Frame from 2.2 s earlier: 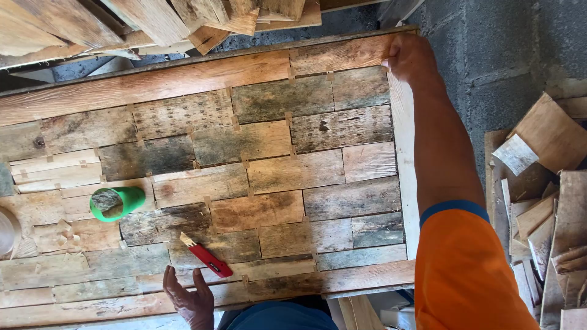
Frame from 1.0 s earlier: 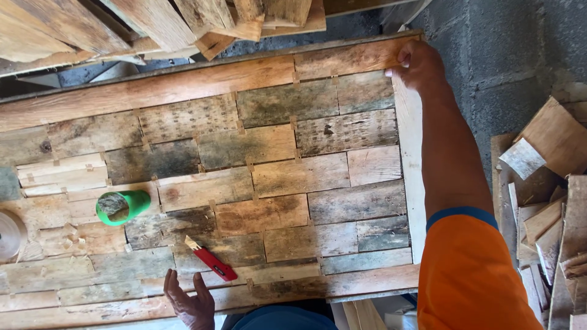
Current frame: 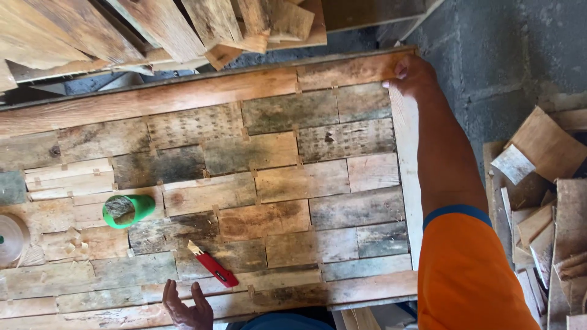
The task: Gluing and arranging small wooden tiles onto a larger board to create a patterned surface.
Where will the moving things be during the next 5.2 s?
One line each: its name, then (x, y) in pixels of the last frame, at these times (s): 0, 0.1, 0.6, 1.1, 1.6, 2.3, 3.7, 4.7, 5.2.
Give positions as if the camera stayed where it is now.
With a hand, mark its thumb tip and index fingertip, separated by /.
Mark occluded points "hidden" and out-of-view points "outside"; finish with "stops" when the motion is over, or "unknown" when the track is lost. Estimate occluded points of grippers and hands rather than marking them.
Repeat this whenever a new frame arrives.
small strip of brown paper tape: hidden hidden hidden hidden hidden hidden (108, 218) (112, 266) (121, 238)
left hand: (195, 283)/(173, 282) (195, 284)/(172, 283) (198, 282)/(174, 283) (207, 306)/(181, 294) (158, 301)/(133, 299) (117, 224)/(112, 224) (122, 223)/(115, 218) (87, 279)/(76, 269) (111, 242)/(116, 238)
right hand: (385, 85)/(399, 74) (387, 73)/(400, 71) (395, 85)/(406, 63) (418, 113)/(438, 94) (232, 215)/(232, 205) (156, 281)/(156, 271) (135, 284)/(135, 273) (128, 250)/(131, 243) (126, 237)/(129, 231)

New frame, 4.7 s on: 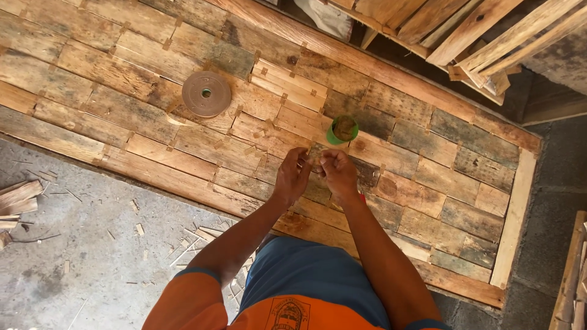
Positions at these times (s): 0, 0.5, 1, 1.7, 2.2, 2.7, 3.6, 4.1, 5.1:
small strip of brown paper tape: (314, 162) (330, 146) (339, 133) (340, 127) (337, 130) (341, 127) (342, 128) (334, 125) (330, 123)
left hand: (309, 159)/(306, 147) (325, 144)/(325, 144) (334, 128)/(334, 124) (341, 126)/(329, 115) (335, 125)/(327, 119) (344, 126)/(328, 119) (336, 128)/(336, 114) (333, 123)/(329, 110) (331, 125)/(325, 111)
right hand: (322, 158)/(321, 155) (335, 148)/(334, 146) (346, 135)/(350, 130) (343, 126)/(355, 122) (343, 133)/(353, 129) (344, 127)/(355, 125) (350, 128)/(359, 119) (338, 124)/(347, 125) (343, 122)/(345, 125)

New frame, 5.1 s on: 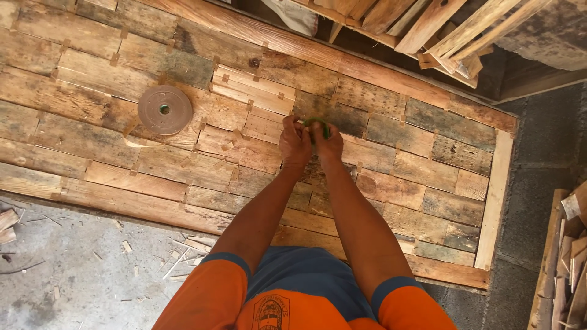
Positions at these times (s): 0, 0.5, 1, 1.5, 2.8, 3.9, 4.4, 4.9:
small strip of brown paper tape: (305, 125) (318, 137) (355, 173) (471, 192) (467, 145) (459, 147) (467, 148) (472, 147)
left hand: (305, 128)/(297, 114) (312, 135)/(300, 124) (344, 167)/(332, 152) (344, 225)/(338, 217) (342, 245)/(334, 235) (374, 246)/(372, 239) (397, 234)/(404, 211) (401, 238)/(405, 213)
right hand: (318, 122)/(322, 124) (326, 134)/(329, 129) (353, 168)/(352, 167) (463, 189)/(464, 188) (456, 143)/(458, 143) (447, 142)/(454, 144) (453, 146)/(463, 142) (451, 147)/(462, 141)

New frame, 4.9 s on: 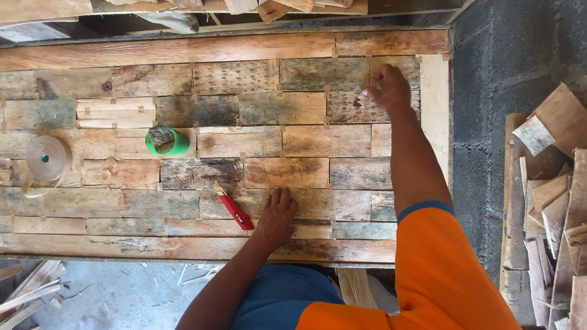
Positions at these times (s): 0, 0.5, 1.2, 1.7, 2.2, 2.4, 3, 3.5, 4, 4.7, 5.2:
small strip of brown paper tape: hidden hidden hidden hidden hidden hidden hidden (137, 174) (146, 181) (168, 165) (179, 146)
left hand: (294, 230)/(294, 201) (293, 236)/(294, 204) (295, 236)/(294, 202) (294, 236)/(292, 208) (164, 217)/(162, 212) (131, 195)/(131, 191) (142, 179)/(142, 180) (153, 185)/(145, 176) (143, 179)/(146, 179) (163, 174)/(151, 162) (170, 151)/(160, 138)
right hand: (366, 93)/(378, 80) (367, 87)/(381, 84) (370, 111)/(377, 88) (317, 190)/(315, 186) (211, 200)/(211, 191) (184, 210)/(185, 203) (185, 212)/(186, 206) (182, 212)/(183, 205) (172, 197)/(176, 192) (184, 168)/(184, 164) (190, 147)/(190, 144)

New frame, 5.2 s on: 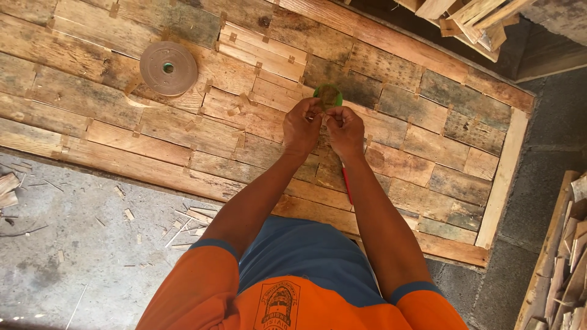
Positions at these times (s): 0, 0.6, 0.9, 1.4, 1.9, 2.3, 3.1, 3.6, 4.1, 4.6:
small strip of brown paper tape: (324, 112) (317, 98) (321, 100) (327, 100) (324, 103) (327, 102) (310, 96) (308, 96) (310, 97) (329, 116)
left hand: (320, 114)/(318, 99) (322, 102)/(304, 91) (321, 98)/(309, 93) (317, 97)/(307, 90) (319, 97)/(307, 95) (320, 101)/(318, 83) (314, 101)/(303, 87) (311, 101)/(300, 88) (313, 102)/(303, 89) (326, 118)/(314, 106)
right hand: (327, 116)/(327, 114) (326, 101)/(335, 95) (325, 102)/(335, 99) (332, 102)/(343, 100) (328, 106)/(340, 101) (332, 103)/(342, 89) (318, 99)/(330, 92) (320, 99)/(326, 96) (322, 97)/(326, 97) (336, 117)/(337, 114)

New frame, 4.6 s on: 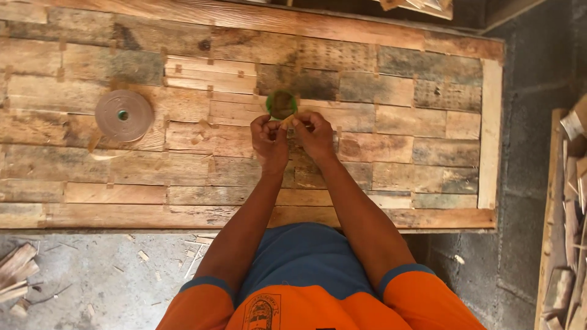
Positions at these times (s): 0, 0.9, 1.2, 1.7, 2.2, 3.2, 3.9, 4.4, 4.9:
small strip of brown paper tape: (287, 122) (454, 146) (473, 122) (458, 115) (455, 114) (449, 116) (457, 115) stops
left hand: (284, 125)/(270, 116) (379, 185)/(381, 162) (381, 190)/(380, 164) (377, 190)/(378, 164) (381, 191)/(381, 164) (379, 192)/(381, 165) (381, 191)/(383, 168) stops
right hand: (295, 120)/(296, 117) (448, 143)/(449, 142) (468, 121)/(467, 121) (453, 114)/(452, 114) (450, 113)/(449, 112) (446, 112)/(447, 110) (445, 117)/(451, 111) (437, 112)/(449, 109) (441, 116)/(453, 111)

